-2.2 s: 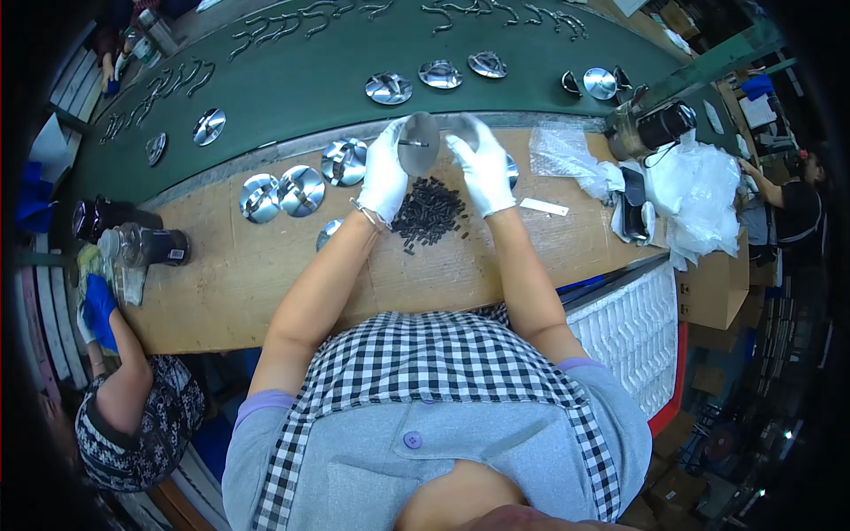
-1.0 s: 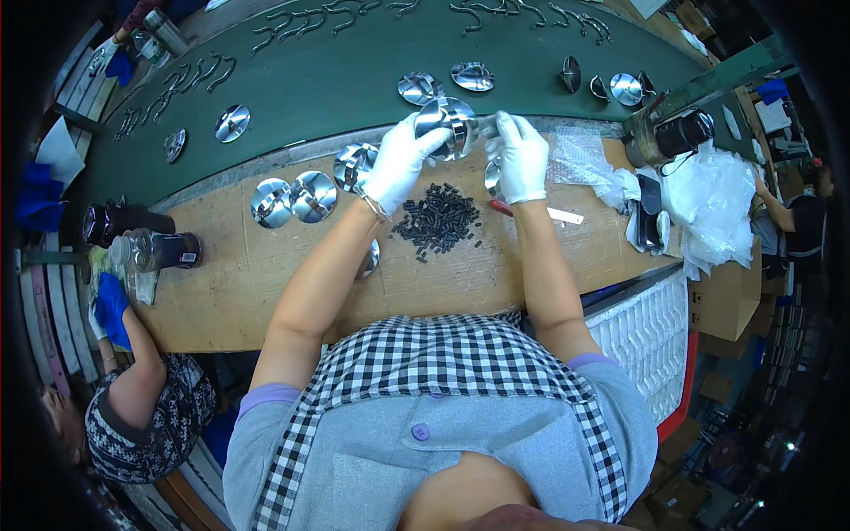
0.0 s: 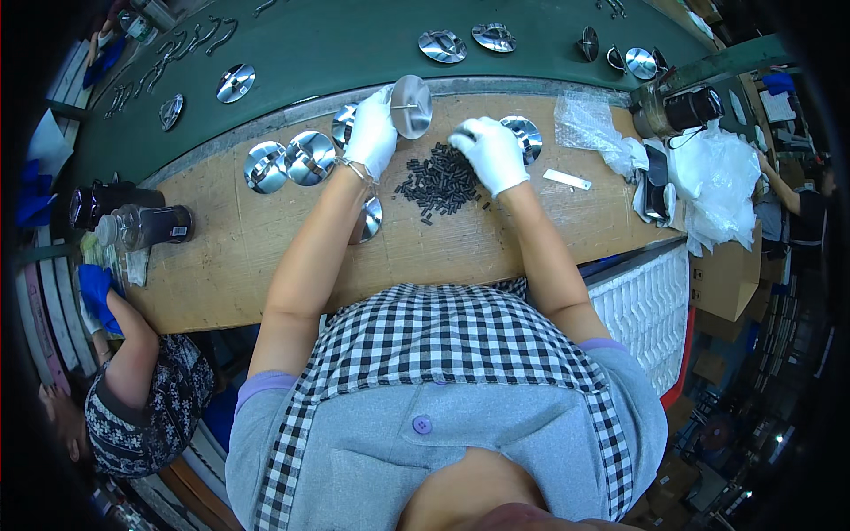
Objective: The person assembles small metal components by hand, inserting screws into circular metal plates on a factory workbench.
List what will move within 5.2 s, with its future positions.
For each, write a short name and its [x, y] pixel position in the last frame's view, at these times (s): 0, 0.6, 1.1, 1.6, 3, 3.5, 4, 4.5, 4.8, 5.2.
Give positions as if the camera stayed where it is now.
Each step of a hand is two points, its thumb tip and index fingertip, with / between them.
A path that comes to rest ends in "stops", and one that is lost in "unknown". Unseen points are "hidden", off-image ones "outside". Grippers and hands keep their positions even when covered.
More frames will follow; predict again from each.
round steel lid with handle: [410, 106] [422, 111] [429, 111] [538, 63] [627, 56] stops
round steel lid with handle: [494, 37] [494, 37] [494, 37] [494, 37] [486, 111] [427, 120] [420, 119] [437, 115] [445, 119] [445, 121]
left hand: [400, 89]/[416, 87] [411, 95]/[421, 86] [424, 98]/[424, 86] [436, 89]/[436, 81] [425, 83]/[423, 93] [407, 101]/[416, 99] [401, 104]/[420, 101] [419, 97]/[429, 92] [431, 100]/[439, 96] [427, 101]/[437, 95]
right hand: [455, 136]/[462, 137] [447, 118]/[443, 110] [444, 120]/[441, 108] [552, 79]/[548, 80] [472, 72]/[466, 88] [459, 151]/[465, 147] [457, 118]/[454, 118] stops

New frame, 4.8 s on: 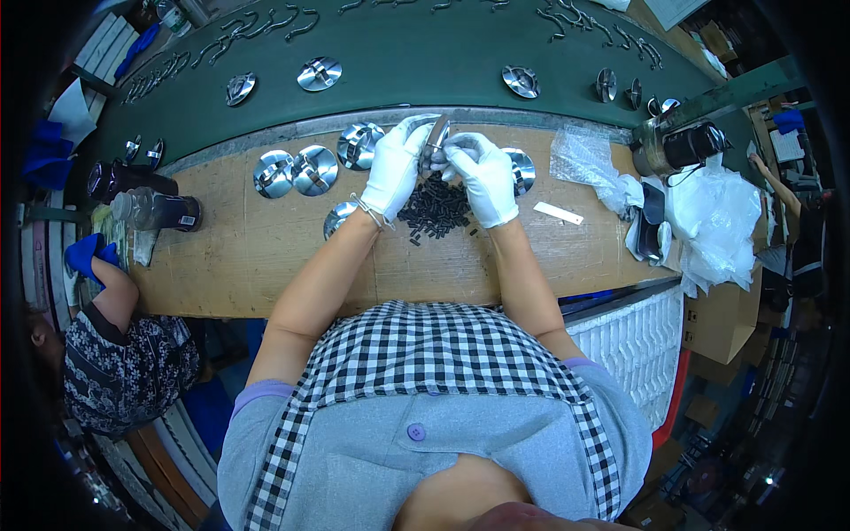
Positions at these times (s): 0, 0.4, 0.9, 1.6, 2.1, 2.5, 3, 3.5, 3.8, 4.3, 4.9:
round steel lid with handle: [433, 145] [434, 147] [440, 154] [440, 151] [457, 84] [476, 53] [503, 58] stops
round steel lid with handle: [521, 82] [521, 82] [521, 82] [521, 82] [521, 82] [550, 77] [471, 73] [441, 138] [431, 141] [436, 133] [406, 135]
left hand: [429, 126]/[438, 123] [425, 127]/[436, 122] [436, 135]/[443, 125] [436, 134]/[438, 123] [450, 73]/[461, 75] [455, 46]/[461, 39] [468, 99]/[473, 88] [428, 108]/[441, 114] [419, 100]/[436, 106] [421, 106]/[417, 101] [391, 115]/[410, 115]
right hand: [450, 150]/[447, 143] [450, 149]/[444, 144] [454, 148]/[447, 143] [454, 151]/[452, 144] [474, 152]/[479, 144] [554, 89]/[564, 87] [499, 83]/[498, 79] [448, 100]/[437, 112] [440, 134]/[440, 120] [454, 104]/[445, 108] [443, 170]/[450, 162]

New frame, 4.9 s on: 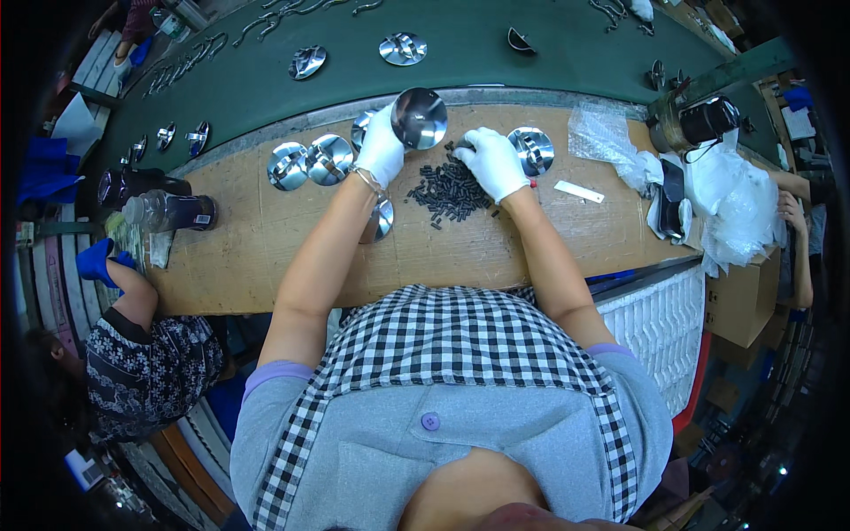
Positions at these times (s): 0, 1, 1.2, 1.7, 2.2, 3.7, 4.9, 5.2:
round steel lid with handle: [418, 118] [421, 125] [418, 120] [448, 30] stops
round steel lid with handle: [402, 49] [402, 49] [402, 49] [424, 47] [382, 91] [403, 117] [381, 112] [465, 58]
left hand: [402, 100]/[421, 99] [419, 108]/[432, 96] [414, 101]/[425, 90] [380, 94]/[383, 86] [402, 92]/[401, 78] [403, 108]/[408, 99] [385, 104]/[396, 88] [366, 95]/[367, 82]
right hand: [458, 153]/[465, 144] [466, 104]/[477, 88] [454, 107]/[454, 104] [442, 46]/[454, 41] [440, 75]/[444, 68] [428, 124]/[429, 115] [415, 104]/[417, 98] [481, 65]/[475, 67]

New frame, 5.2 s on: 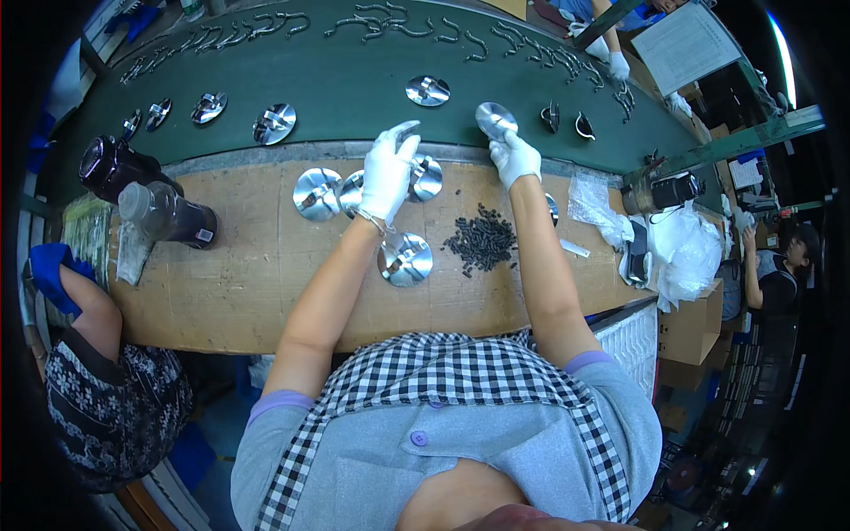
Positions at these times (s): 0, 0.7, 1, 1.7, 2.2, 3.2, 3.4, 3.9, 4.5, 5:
round steel lid with handle: [495, 122] [584, 138] stops
round steel lid with handle: [428, 90] [419, 117] [445, 153] [439, 173] [440, 165] [462, 140] [553, 140] stops
round steel lid with handle: [420, 177] [420, 177] [420, 177] [420, 177] [420, 177] [420, 177] [420, 177] [438, 164] [451, 178] [442, 177]
left hand: [418, 139]/[416, 125] [409, 137]/[395, 124] [439, 154]/[444, 148] [423, 148]/[430, 141] [414, 148]/[423, 143] [410, 139]/[409, 126] [400, 134]/[399, 121] [434, 157]/[434, 146] [426, 149]/[430, 152] [428, 156]/[435, 151]
right hand: [505, 130]/[498, 130] [432, 129]/[433, 130] [467, 139]/[464, 137] [466, 185]/[464, 184] [449, 173]/[447, 165] [466, 137]/[458, 144] [472, 132]/[466, 125] [457, 154]/[452, 138] [470, 150]/[461, 156] [468, 211]/[473, 209]

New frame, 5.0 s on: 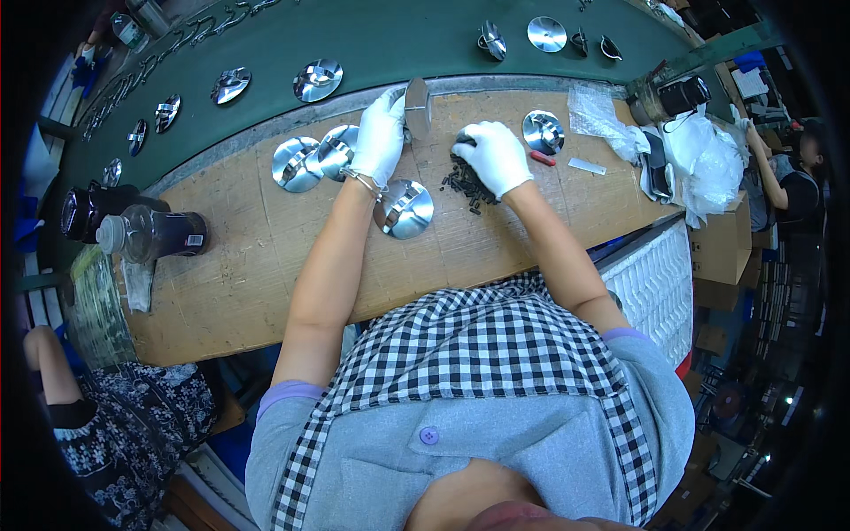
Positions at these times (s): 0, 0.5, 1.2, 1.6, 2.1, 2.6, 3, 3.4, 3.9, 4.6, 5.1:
round steel lid with handle: [416, 110] [427, 110] [417, 105] [463, 37] [529, 28] stops
round steel lid with handle: [317, 80] [317, 80] [317, 80] [317, 80] [391, 51] [414, 102] [429, 112] [415, 117] [425, 111] [414, 105] [413, 105]
left hand: [403, 96]/[412, 90] [414, 99]/[412, 91] [408, 101]/[413, 90] [411, 101]/[416, 98] [376, 87]/[392, 94] [413, 93]/[422, 88] [407, 93]/[420, 95] [416, 100]/[418, 94] [417, 104]/[423, 96] [418, 109]/[424, 89] [416, 110]/[421, 89]
right hand: [462, 145]/[467, 141] [442, 118]/[437, 109] [439, 107]/[435, 101] [437, 50]/[432, 46] [401, 73]/[407, 72] [454, 66]/[451, 77] [446, 86]/[438, 89] [479, 119]/[478, 110] [448, 124]/[447, 118] [439, 121]/[437, 111] [437, 120]/[435, 110]

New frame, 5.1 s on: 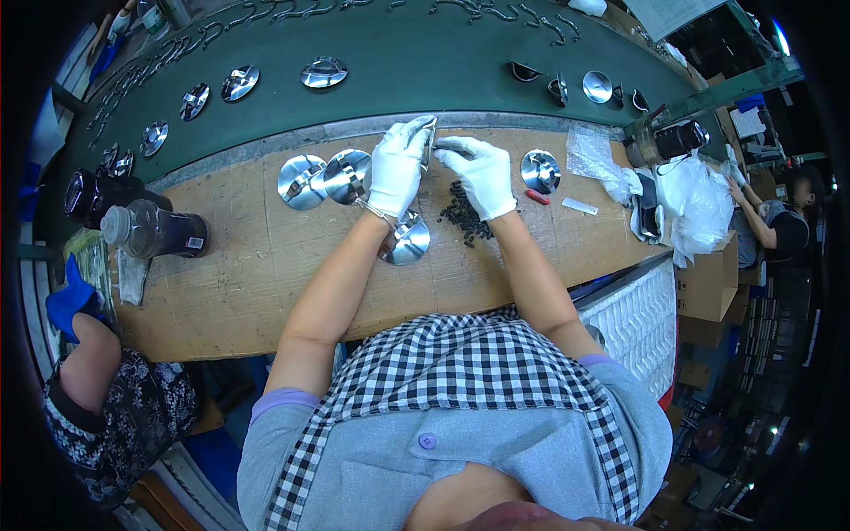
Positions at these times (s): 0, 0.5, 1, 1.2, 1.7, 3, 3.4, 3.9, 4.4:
round steel lid with handle: [429, 145] [444, 140] [554, 84] stops
round steel lid with handle: [539, 171] [539, 171] [539, 171] [539, 162] [446, 143] [435, 151] [434, 148] [429, 143] [492, 52]
round steel lid with handle: [324, 72] [324, 72] [324, 72] [324, 72] [324, 72] [324, 72] [324, 72] [324, 72] [395, 61]
left hand: [423, 140]/[430, 120] [417, 134]/[419, 121] [423, 129]/[423, 124] [430, 133]/[429, 124] [444, 140]/[447, 136] [423, 135]/[429, 130] [426, 135]/[429, 125] [421, 132]/[423, 123] [419, 129]/[418, 125]
right hand: [442, 152]/[441, 142] [451, 138]/[445, 144] [540, 157]/[554, 144] [534, 169]/[540, 167] [485, 133]/[479, 134] [455, 157]/[451, 149] [447, 158]/[444, 146] [450, 144]/[445, 144] [407, 62]/[418, 50]

